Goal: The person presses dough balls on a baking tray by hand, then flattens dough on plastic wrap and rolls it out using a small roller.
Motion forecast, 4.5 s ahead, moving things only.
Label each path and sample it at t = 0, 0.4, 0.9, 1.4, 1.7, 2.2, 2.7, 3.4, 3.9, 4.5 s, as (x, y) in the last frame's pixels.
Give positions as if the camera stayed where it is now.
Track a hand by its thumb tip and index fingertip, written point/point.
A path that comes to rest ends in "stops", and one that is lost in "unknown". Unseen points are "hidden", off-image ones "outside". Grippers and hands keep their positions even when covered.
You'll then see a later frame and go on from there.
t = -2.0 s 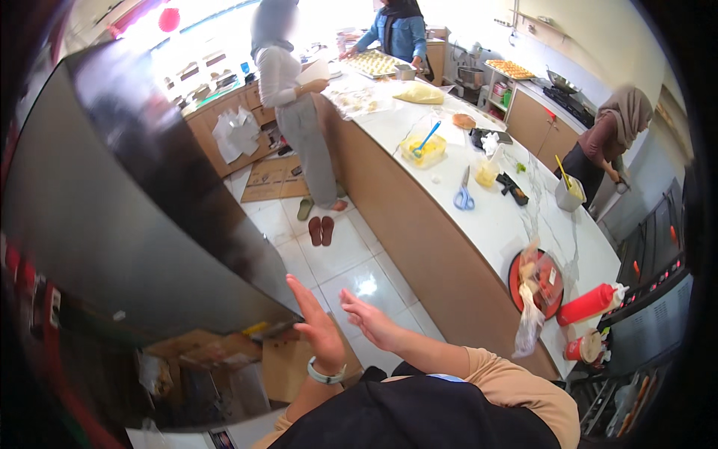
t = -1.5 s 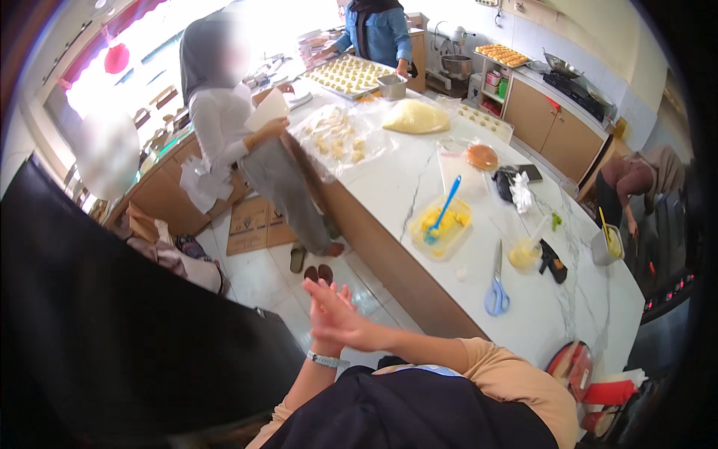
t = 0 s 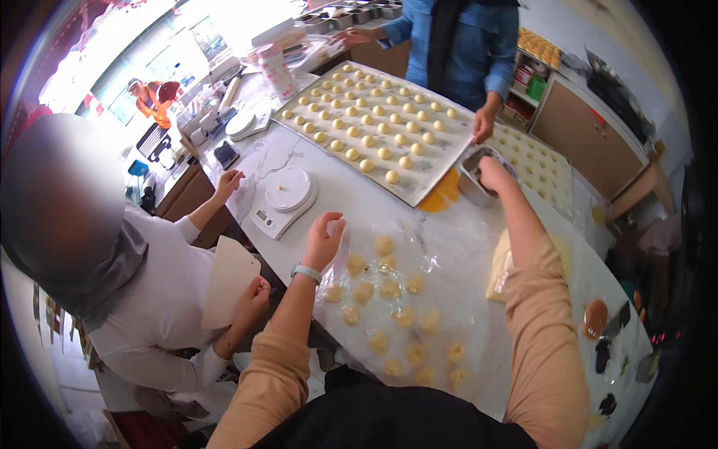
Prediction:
right hand: (484, 174)/(479, 173) (488, 167)/(488, 163) (397, 198)/(406, 173) (396, 203)/(401, 176) (413, 158)/(416, 151) (403, 176)/(412, 162) (406, 157)/(425, 141) (425, 123)/(440, 128) unknown

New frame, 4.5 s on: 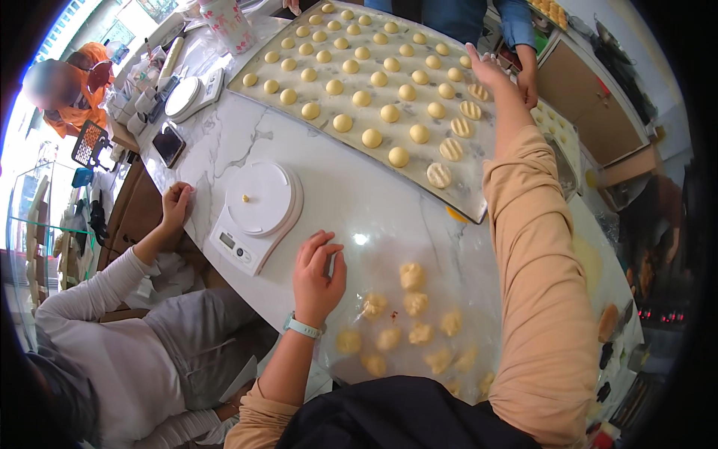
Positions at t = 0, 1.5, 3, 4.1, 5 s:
left hand: (338, 256)/(338, 251) (344, 244)/(341, 242) (338, 240)/(336, 238) stops
right hand: (465, 44)/(487, 52) (432, 233)/(436, 230) (377, 242)/(385, 189) (424, 252)/(423, 226) (424, 252)/(423, 226)

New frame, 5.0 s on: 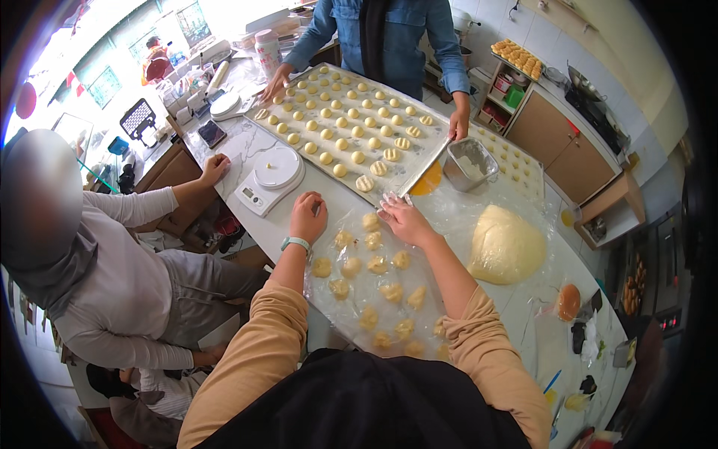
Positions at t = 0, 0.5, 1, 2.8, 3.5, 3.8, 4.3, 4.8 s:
left hand: (322, 204)/(321, 203) (322, 204)/(320, 203) (322, 204)/(320, 203) (322, 204)/(320, 203) (321, 204)/(320, 203) (323, 204)/(321, 203) (322, 205)/(321, 205) (333, 190)/(324, 177)
right hand: (379, 213)/(383, 204) (379, 213)/(383, 204) (379, 214)/(382, 204) (379, 214)/(382, 204) (379, 214)/(381, 204) (380, 215)/(382, 203) (471, 165)/(469, 164) (468, 168)/(465, 167)

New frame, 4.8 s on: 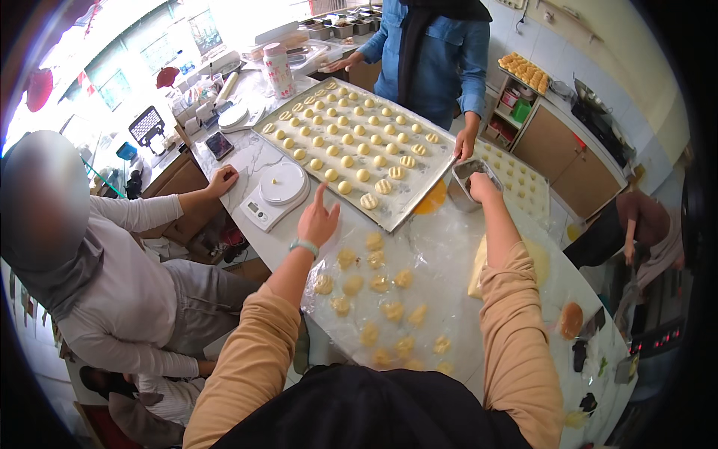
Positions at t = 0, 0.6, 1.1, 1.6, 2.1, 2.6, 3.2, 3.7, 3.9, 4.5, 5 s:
left hand: (336, 206)/(328, 193) (325, 232)/(323, 219) (327, 233)/(322, 217) unknown
right hand: (473, 185)/(470, 184) (469, 176)/(473, 173) (341, 205)/(344, 177) (337, 209)/(340, 183) (341, 212)/(345, 186) (350, 198)/(359, 174) (365, 179)/(377, 157) (375, 156)/(390, 138) (374, 162)/(389, 144) (380, 147)/(397, 134) (389, 129)/(408, 124)

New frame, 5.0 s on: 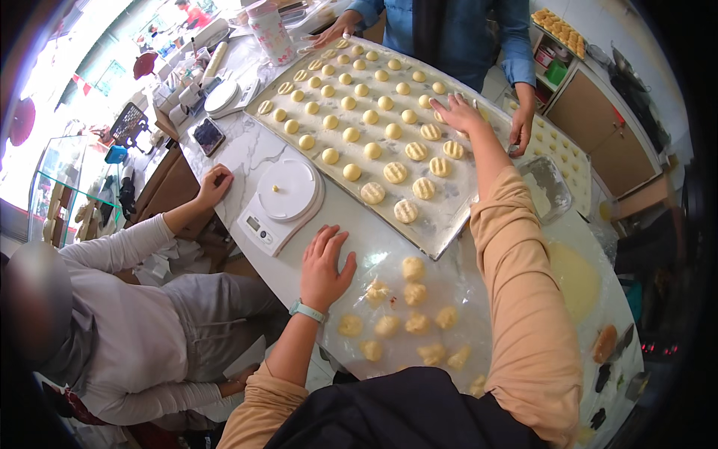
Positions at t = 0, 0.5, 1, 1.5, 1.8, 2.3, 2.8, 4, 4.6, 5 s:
left hand: (351, 257)/(345, 236) (350, 253)/(345, 235) (358, 249)/(351, 230) (354, 250)/(348, 232) (357, 253)/(351, 235) (363, 264)/(360, 243) (348, 277)/(350, 258) (349, 285)/(352, 264) unknown
right hand: (429, 103)/(452, 94) (430, 161)/(426, 155) (552, 186)/(548, 181) (532, 171)/(536, 169) (360, 203)/(367, 168) (367, 174)/(380, 141) (386, 157)/(404, 133) (403, 88)/(425, 80) (382, 114)/(399, 98) (369, 136)/(383, 118)

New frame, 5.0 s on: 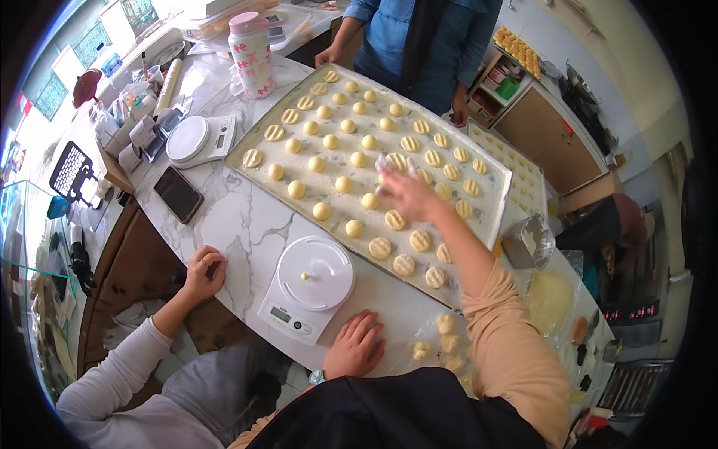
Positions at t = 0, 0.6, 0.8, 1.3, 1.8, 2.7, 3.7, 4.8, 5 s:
right hand: (377, 194)/(381, 166) (367, 214)/(365, 192) (348, 252)/(344, 219) (546, 234)/(547, 236) (523, 221)/(530, 222) (336, 210)/(341, 174) (369, 128)/(385, 114) (343, 119)/(354, 98) (337, 140)/(346, 119)

